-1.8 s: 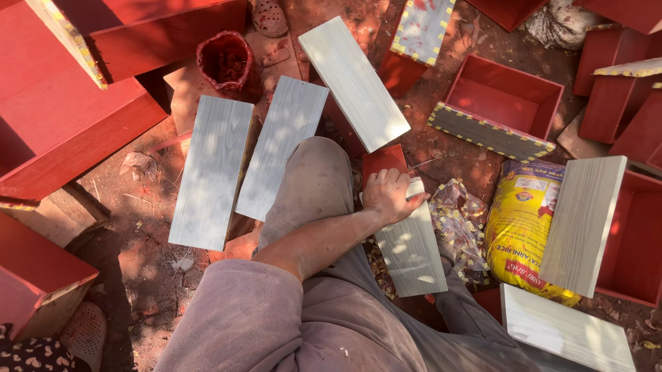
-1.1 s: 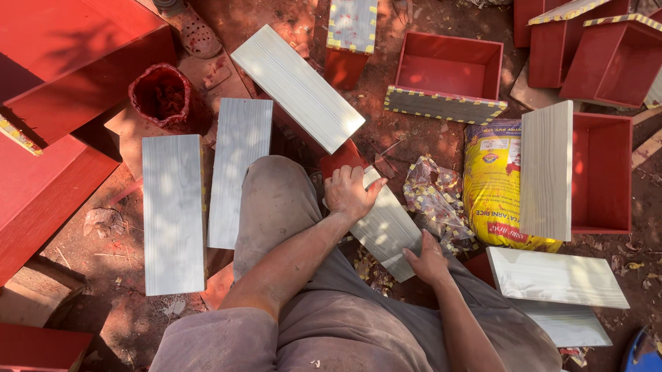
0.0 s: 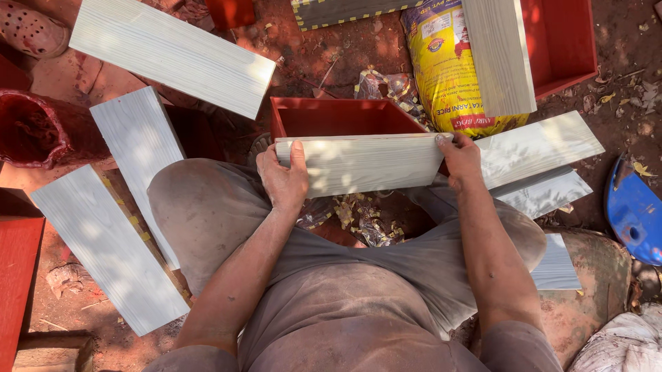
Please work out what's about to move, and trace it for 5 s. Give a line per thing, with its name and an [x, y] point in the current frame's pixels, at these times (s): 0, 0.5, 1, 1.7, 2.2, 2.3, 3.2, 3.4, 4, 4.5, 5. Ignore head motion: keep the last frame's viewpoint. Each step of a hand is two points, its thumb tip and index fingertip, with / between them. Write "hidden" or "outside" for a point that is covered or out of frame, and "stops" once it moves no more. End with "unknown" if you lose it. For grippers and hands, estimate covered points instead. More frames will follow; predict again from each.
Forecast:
red drawer with grey wood-grain front: [354, 150] [351, 101] [344, 97] [354, 114] [352, 114] [351, 116] [346, 122] [345, 121] [344, 120] stops
strip of paint-stained tape: hidden hidden hidden hidden hidden hidden [399, 144] [397, 140] [429, 117] [374, 114] [391, 120]
left hand: [299, 145]/[281, 146] [292, 146]/[281, 153] [291, 140]/[274, 155] [287, 135]/[259, 151] [372, 130]/[349, 104] [372, 131]/[353, 108] [367, 134]/[350, 119] [366, 134]/[350, 119] [362, 131]/[346, 121] stops
right hand: [438, 137]/[443, 133] [423, 52]/[432, 36] [415, 50]/[415, 38] [411, 90]/[415, 80] [389, 117]/[383, 110] [385, 118]/[381, 116] [385, 115]/[382, 117] [385, 118]/[385, 119] [450, 113]/[452, 112] [379, 116]/[380, 112] [392, 118]/[389, 119]

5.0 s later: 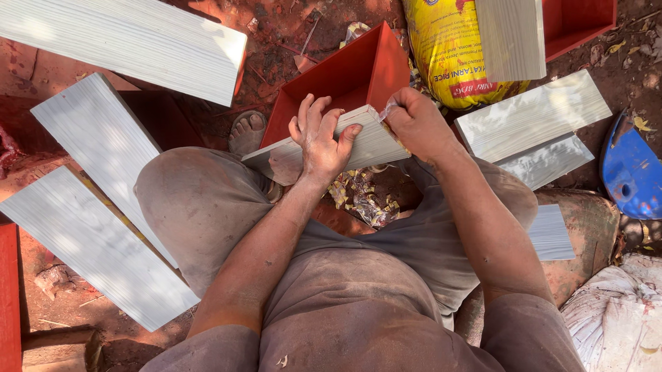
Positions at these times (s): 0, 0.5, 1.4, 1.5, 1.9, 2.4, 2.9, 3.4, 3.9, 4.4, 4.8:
red drawer with grey wood-grain front: [334, 114] [336, 113] [342, 112] [341, 110] [336, 110] [336, 108] [336, 110] [341, 110] [343, 114] [341, 120] [354, 124]
strip of paint-stained tape: [388, 113] [379, 116] [543, 129] [493, 119] [445, 99] [382, 73] [367, 84] [399, 115] [423, 139] hidden hidden
left hand: [358, 127]/[340, 115] [357, 127]/[340, 114] [353, 122]/[336, 112] [353, 122]/[335, 111] [356, 124]/[337, 111] [357, 123]/[338, 111] [357, 123]/[338, 111] [354, 119]/[336, 109] [349, 116]/[333, 105] [347, 119]/[321, 93] [349, 121]/[331, 111]
right hand: [389, 110]/[386, 111] [380, 116]/[385, 113] [545, 131]/[534, 130] [497, 123]/[488, 128] [370, 113]/[373, 103] [383, 89]/[385, 82] [390, 78]/[395, 76] [410, 154]/[407, 146] [426, 141]/[422, 142] [388, 175]/[392, 174] [391, 164]/[397, 162]

